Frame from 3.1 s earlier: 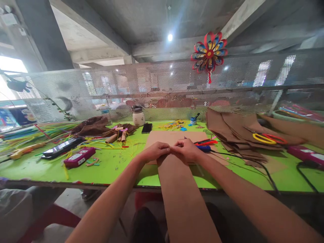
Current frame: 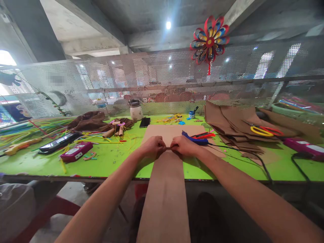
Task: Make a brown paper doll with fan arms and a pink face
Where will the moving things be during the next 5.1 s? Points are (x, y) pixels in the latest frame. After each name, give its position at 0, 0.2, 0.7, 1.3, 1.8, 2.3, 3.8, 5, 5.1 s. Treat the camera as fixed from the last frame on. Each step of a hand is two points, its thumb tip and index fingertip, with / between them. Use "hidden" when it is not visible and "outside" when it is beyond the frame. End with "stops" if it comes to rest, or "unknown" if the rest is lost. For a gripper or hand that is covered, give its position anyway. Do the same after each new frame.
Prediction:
long brown paper strip: (167, 194) (172, 195) (170, 195) (172, 196) (169, 191) (167, 181) (172, 187) (175, 186) (176, 185)
left hand: (166, 148)/(165, 151) (167, 149)/(167, 149) (162, 149)/(166, 151) (160, 151)/(166, 151) (161, 147)/(165, 148) (162, 143)/(159, 150) (166, 144)/(163, 150) (164, 143)/(158, 150) (164, 142)/(158, 149)
right hand: (173, 148)/(170, 150) (171, 148)/(170, 149) (175, 149)/(173, 151) (180, 151)/(177, 152) (175, 148)/(174, 150) (169, 144)/(169, 148) (168, 146)/(168, 147) (176, 139)/(176, 143) (178, 137)/(176, 141)

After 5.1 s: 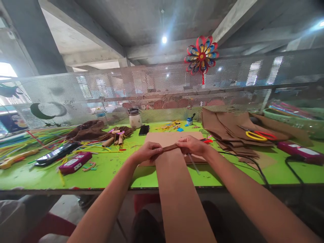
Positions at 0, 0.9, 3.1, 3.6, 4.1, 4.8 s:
long brown paper strip: (177, 193) (182, 196) hidden (171, 186) (188, 188) (188, 189)
left hand: (164, 150)/(159, 157) (163, 144)/(167, 148) unknown
right hand: (177, 144)/(176, 148) (172, 161)/(172, 164) unknown

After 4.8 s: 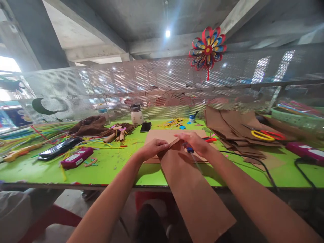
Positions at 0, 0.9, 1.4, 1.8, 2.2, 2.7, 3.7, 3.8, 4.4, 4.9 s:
long brown paper strip: (190, 188) (196, 190) (198, 190) (200, 188) (199, 189) (198, 187) (173, 186) (162, 189) (165, 201) (169, 200)
left hand: (171, 146)/(164, 153) (175, 148)/(170, 155) (175, 151)/(174, 155) (176, 152)/(171, 156) (174, 152)/(169, 155) (173, 149)/(167, 154) (172, 155)/(173, 158) (172, 157)/(176, 160) (171, 152)/(170, 154) (165, 155)/(166, 155)
right hand: (178, 138)/(174, 140) (175, 142)/(178, 147) (174, 145)/(179, 148) (177, 143)/(182, 146) (177, 143)/(180, 145) (179, 141)/(184, 143) (180, 156)/(172, 151) (180, 155)/(175, 153) (173, 157)/(173, 159) (173, 155)/(172, 155)

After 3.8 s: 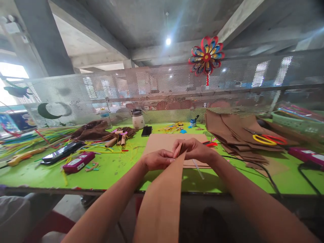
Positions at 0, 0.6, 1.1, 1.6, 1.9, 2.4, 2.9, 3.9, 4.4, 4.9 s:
long brown paper strip: (163, 194) (166, 207) (170, 206) (179, 205) (179, 206) (178, 204) (173, 202) (163, 200) (168, 190) (173, 194)
left hand: (173, 162)/(177, 165) (172, 157)/(171, 159) (166, 160)/(167, 160) (166, 161)/(168, 160) (171, 160)/(171, 160) (167, 160)/(169, 160) (158, 160)/(166, 160) (158, 162)/(164, 161) (166, 151)/(163, 159) (166, 155)/(163, 161)
right hand: (181, 160)/(176, 158) (174, 162)/(174, 164) (175, 160)/(173, 160) (175, 159)/(173, 160) (174, 159)/(173, 161) (178, 159)/(175, 161) (180, 162)/(177, 162) (178, 161)/(174, 161) (175, 156)/(173, 158) (171, 157)/(170, 158)

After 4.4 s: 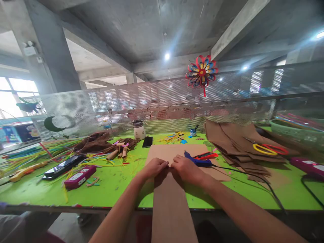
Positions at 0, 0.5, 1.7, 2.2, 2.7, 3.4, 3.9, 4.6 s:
long brown paper strip: (170, 206) (176, 211) (182, 215) (185, 216) (185, 215) (181, 218) (184, 218) (178, 217)
left hand: (168, 164)/(165, 172) (168, 168)/(165, 174) (171, 168)/(168, 173) (172, 168)/(169, 176) (172, 168)/(170, 174) (174, 169)/(174, 171) (172, 169)/(170, 173) (169, 167)/(164, 171)
right hand: (176, 169)/(175, 171) (173, 170)/(172, 171) (176, 164)/(181, 170) (177, 166)/(180, 172) (179, 166)/(184, 171) (176, 167)/(178, 171) (177, 168)/(182, 172) (180, 164)/(181, 168)

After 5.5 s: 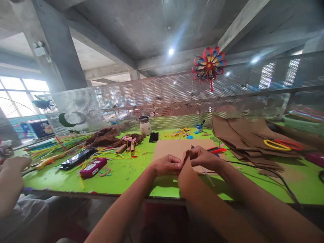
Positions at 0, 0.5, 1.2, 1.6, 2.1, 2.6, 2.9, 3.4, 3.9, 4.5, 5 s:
long brown paper strip: (205, 201) (211, 180) (195, 208) (191, 205) (185, 203) (184, 203) (184, 201) (184, 202) (183, 202) (192, 203) (191, 204)
left hand: (182, 167)/(184, 171) (173, 148)/(176, 153) (179, 165)/(180, 165) (180, 164)/(179, 165) (173, 164)/(174, 165) (180, 163)/(176, 165) (175, 163)/(174, 165) (169, 167)/(173, 166) (167, 167)/(172, 166) (175, 159)/(176, 163) (178, 160)/(177, 165)
right hand: (188, 167)/(185, 166) (184, 165)/(183, 169) (182, 163)/(184, 164) (184, 163)/(181, 164) (188, 163)/(186, 165) (183, 164)/(183, 165) (187, 164)/(185, 165) (191, 167)/(187, 166) (191, 166)/(187, 166) (187, 161)/(184, 163) (182, 160)/(182, 163)

